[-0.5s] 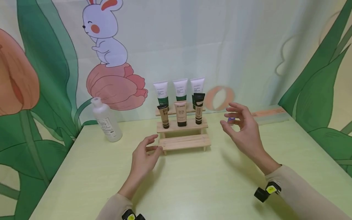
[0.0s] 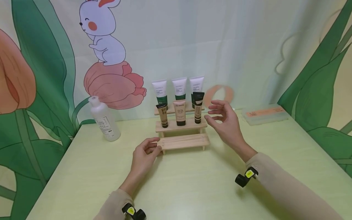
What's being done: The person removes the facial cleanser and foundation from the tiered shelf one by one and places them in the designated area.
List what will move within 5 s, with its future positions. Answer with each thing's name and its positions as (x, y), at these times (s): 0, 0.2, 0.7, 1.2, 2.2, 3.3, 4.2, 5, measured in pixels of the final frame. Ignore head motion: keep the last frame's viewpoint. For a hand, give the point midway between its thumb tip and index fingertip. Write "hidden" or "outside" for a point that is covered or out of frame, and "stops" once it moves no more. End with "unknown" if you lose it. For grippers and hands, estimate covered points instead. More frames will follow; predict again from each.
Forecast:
long black and beige foundation tube: (199, 108) (199, 108) (198, 108) (199, 106) (228, 96) (278, 96) (294, 119) (290, 133)
right hand: (206, 110) (202, 108) (196, 108) (197, 107) (224, 98) (270, 95) (286, 117) (282, 130)

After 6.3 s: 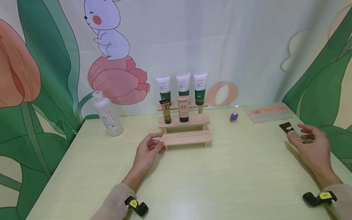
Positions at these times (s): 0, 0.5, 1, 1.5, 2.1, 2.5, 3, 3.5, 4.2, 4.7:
pink BB cream tube: (183, 109) (183, 109) (183, 109) (183, 109) (183, 109) (183, 109) (183, 109) (184, 109) (192, 107) (212, 101)
right hand: (284, 129) (286, 120) (265, 106) (235, 101) (205, 102) (194, 105) (186, 106) (183, 106) (189, 104) (209, 98)

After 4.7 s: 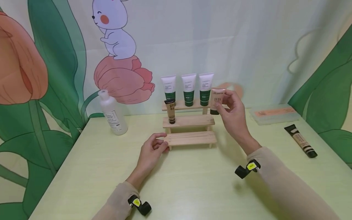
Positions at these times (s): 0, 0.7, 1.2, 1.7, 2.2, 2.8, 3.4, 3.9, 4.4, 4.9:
pink BB cream tube: (217, 101) (255, 96) (278, 98) (284, 111) (279, 131) (275, 138) (271, 141) (278, 142) stops
right hand: (214, 99) (249, 92) (271, 95) (276, 107) (271, 124) (267, 131) (263, 134) (267, 132) (271, 130) (265, 119)

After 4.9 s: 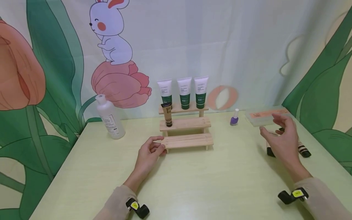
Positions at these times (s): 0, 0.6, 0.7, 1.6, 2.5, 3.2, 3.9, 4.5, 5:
small tan foundation tube: (168, 115) (168, 115) (168, 115) (168, 115) (168, 115) (179, 112) (216, 102) (241, 108) (242, 125)
right hand: (259, 120) (228, 106) (222, 105) (180, 110) (168, 112) (179, 110) (213, 102) (237, 107) (238, 122)

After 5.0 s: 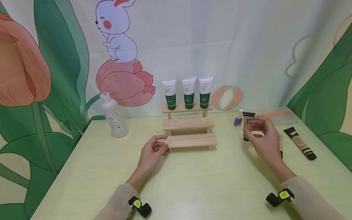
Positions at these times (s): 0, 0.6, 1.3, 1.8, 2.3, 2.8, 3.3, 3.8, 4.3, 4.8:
small tan foundation tube: (247, 126) (244, 138) (240, 143) (242, 145) stops
right hand: (243, 123) (238, 133) (235, 135) (237, 134) (237, 123) (220, 104) (206, 94) stops

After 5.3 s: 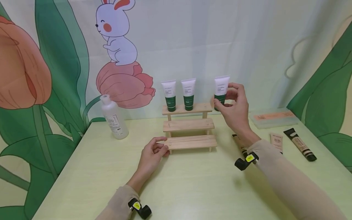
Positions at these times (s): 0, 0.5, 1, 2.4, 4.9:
white and green facial cleanser tube: (221, 94) (242, 94) (267, 93) (338, 134) (330, 184)
right hand: (217, 94) (237, 94) (260, 93) (325, 131) (325, 171)

